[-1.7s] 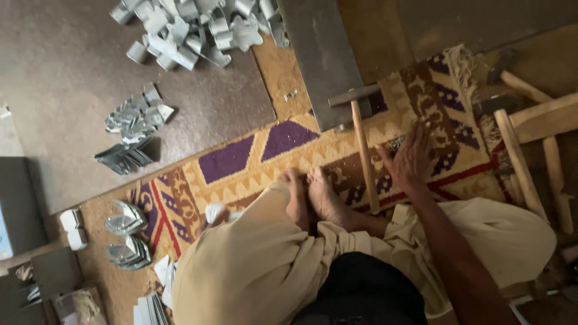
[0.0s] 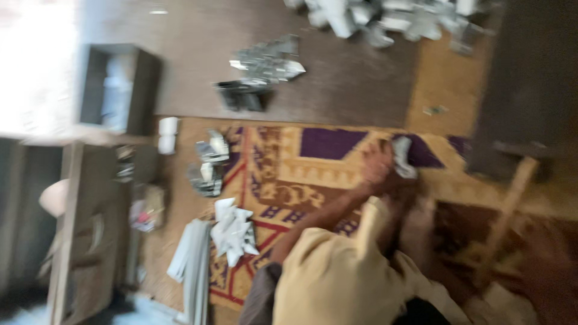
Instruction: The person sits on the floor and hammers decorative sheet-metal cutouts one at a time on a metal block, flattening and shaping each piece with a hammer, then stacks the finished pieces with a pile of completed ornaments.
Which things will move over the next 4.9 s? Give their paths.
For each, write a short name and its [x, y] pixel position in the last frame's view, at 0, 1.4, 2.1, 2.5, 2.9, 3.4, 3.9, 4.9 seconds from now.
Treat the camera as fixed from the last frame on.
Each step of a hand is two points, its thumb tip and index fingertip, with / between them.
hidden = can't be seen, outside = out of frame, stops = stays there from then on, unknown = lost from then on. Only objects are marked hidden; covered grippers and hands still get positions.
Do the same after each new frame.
embossed sheet-metal ornament: hidden hidden hidden hidden hidden hidden [420, 197] [432, 191]
embossed sheet-metal ornament: hidden [396, 161] [390, 157] [413, 176] [421, 192] [419, 185] [423, 178] [423, 178]
left hand: [420, 179]/[392, 128] [408, 174]/[388, 140] [395, 170]/[378, 147] [409, 182]/[405, 173] [424, 207]/[431, 184] [402, 169]/[398, 151] [430, 211]/[440, 196] [420, 207]/[427, 192]

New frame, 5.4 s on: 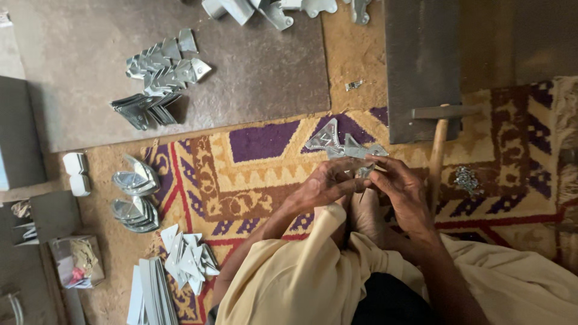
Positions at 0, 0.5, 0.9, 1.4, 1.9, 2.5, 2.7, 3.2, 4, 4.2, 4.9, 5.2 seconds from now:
wooden-handled hammer: [438, 152] [438, 152] [438, 152] [438, 152] [438, 152] [438, 152] [438, 152] [438, 152] [456, 165] [463, 174] [447, 177] [435, 173]
embossed sheet-metal ornament: [361, 172] [354, 172] [352, 172] [357, 169] [361, 171] [362, 168] [361, 163] [350, 155] [380, 128] [378, 123] [384, 129] [385, 129]
left hand: [365, 186]/[370, 166] [359, 183]/[368, 162] [359, 180]/[367, 162] [365, 185]/[367, 156] [366, 185]/[367, 159] [366, 184]/[370, 157] [366, 180]/[372, 161] [321, 151]/[328, 147] [368, 117]/[369, 120] [369, 114]/[364, 121] [374, 118]/[368, 125] [377, 117]/[369, 125]
right hand: [374, 176]/[371, 159] [372, 174]/[367, 164] [372, 174]/[369, 168] [371, 172]/[367, 167] [376, 170]/[369, 167] [376, 169]/[371, 166] [373, 166]/[372, 164] [371, 169]/[370, 160] [445, 183]/[438, 193] [459, 189]/[446, 206] [449, 200]/[440, 207] [438, 195]/[439, 196]

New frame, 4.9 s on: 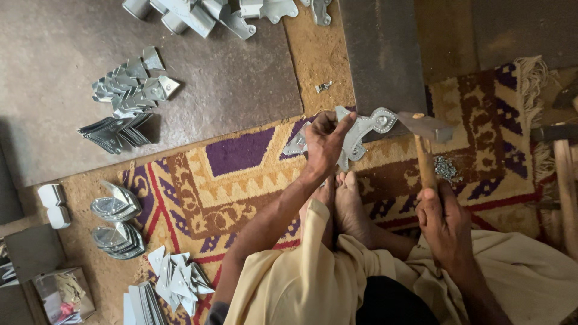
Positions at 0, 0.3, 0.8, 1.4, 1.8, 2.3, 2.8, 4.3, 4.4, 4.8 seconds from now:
wooden-handled hammer: [426, 168] [415, 164] [423, 166] [421, 158] [471, 172] [413, 142] [414, 145] [446, 158] [443, 158] [433, 166]
embossed sheet-metal ornament: [361, 126] [360, 126] [360, 127] [361, 125] [360, 121] [297, 105] [255, 115] stops
embossed sheet-metal ornament: hidden hidden hidden hidden hidden [336, 146] [339, 148] [364, 125] stops
left hand: [350, 116]/[345, 124] [352, 115]/[346, 124] [353, 115]/[346, 126] [355, 113]/[346, 125] [353, 109]/[344, 121] [289, 92]/[291, 97] [336, 161]/[315, 135] [353, 115]/[348, 126] [354, 115]/[348, 127] [359, 117]/[352, 127]
right hand: [430, 190]/[423, 198] [420, 187]/[421, 187] [424, 182]/[423, 194] [418, 181]/[428, 180] [438, 185]/[432, 186] [419, 162]/[405, 181] [449, 169]/[452, 172] [442, 175]/[433, 193] [441, 177]/[431, 195] [436, 190]/[427, 203]

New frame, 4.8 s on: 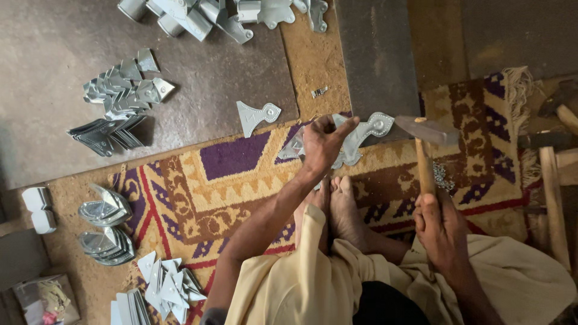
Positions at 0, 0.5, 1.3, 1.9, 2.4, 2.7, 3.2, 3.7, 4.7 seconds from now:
wooden-handled hammer: [425, 170] [434, 172] [406, 141] [406, 149] [406, 149] [406, 149] [414, 149] [431, 171] [412, 165]
embossed sheet-metal ornament: [362, 131] [361, 130] [301, 112] [253, 120] stops
embossed sheet-metal ornament: hidden hidden [325, 160] [332, 157] [310, 138] [307, 124] [349, 129] [360, 132] [358, 130]
left hand: [354, 121]/[346, 131] [354, 119]/[349, 124] [290, 100]/[292, 100] [332, 165]/[319, 128] [305, 132]/[303, 127] [298, 127]/[296, 123] [335, 124]/[336, 130] [348, 125]/[344, 133] [351, 119]/[344, 130]
right hand: [428, 194]/[420, 206] [421, 186]/[435, 195] [409, 159]/[397, 178] [439, 176]/[446, 182] [451, 177]/[456, 178] [387, 142]/[396, 137] [404, 173]/[411, 174] [433, 187]/[422, 204] [415, 186]/[418, 200]

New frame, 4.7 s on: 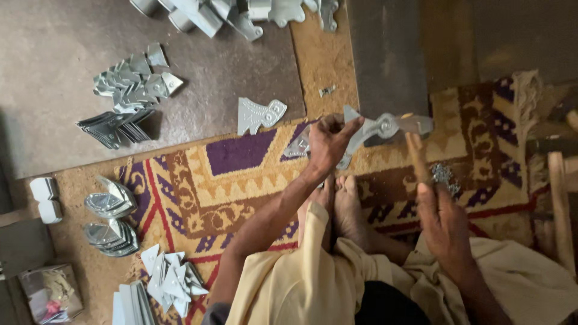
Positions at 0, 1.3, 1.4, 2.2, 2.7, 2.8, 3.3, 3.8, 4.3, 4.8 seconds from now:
wooden-handled hammer: [420, 165] [411, 144] [411, 144] [411, 144] [425, 156] [442, 162] [440, 177] [420, 170] [455, 175] [410, 152]
embossed sheet-metal ornament: [366, 129] [254, 116] stops
embossed sheet-metal ornament: [327, 166] [327, 166] [327, 166] [317, 138] [357, 132] [363, 130] [369, 132] [369, 132] [365, 127] [318, 117]
left hand: [359, 118]/[352, 129] [255, 120]/[232, 106] [273, 130]/[254, 112] [305, 128]/[304, 128] [346, 124]/[343, 126] [352, 123]/[349, 127] [361, 124]/[356, 130] [362, 123]/[355, 132] [357, 118]/[345, 131] [309, 105]/[307, 115]
right hand: [422, 187]/[424, 201] [443, 171]/[451, 178] [441, 177]/[453, 183] [398, 137]/[424, 108] [416, 176]/[420, 181] [431, 177]/[429, 189] [438, 196]/[428, 212] [424, 193]/[421, 206] [439, 195]/[433, 208] [412, 168]/[403, 193]

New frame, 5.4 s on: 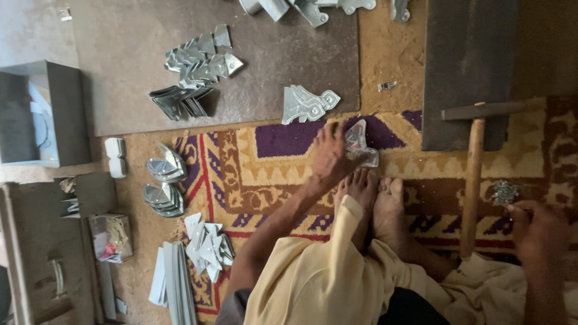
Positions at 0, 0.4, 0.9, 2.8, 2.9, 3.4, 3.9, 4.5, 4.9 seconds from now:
wooden-handled hammer: [474, 161] [474, 161] [474, 161] [474, 161] [474, 161] [474, 161] [480, 160] [498, 189] [500, 201]
embossed sheet-metal ornament: [359, 144] [357, 142] [354, 142] [383, 172] [390, 173] [393, 183] [406, 126] [420, 132] [424, 136]
left hand: [369, 156]/[342, 116] [370, 163]/[343, 119] [363, 163]/[335, 118] [385, 183]/[392, 168] [387, 180]/[392, 168] [401, 190]/[402, 181] [398, 121]/[398, 126] [412, 127]/[409, 134] [417, 128]/[410, 137]
right hand: [507, 200]/[518, 208] [510, 209]/[522, 216] [524, 222]/[537, 226] [416, 179]/[420, 171] [411, 183]/[418, 175] [424, 190]/[427, 188] [467, 184]/[470, 189] [493, 208]/[479, 226] [493, 219]/[481, 227]

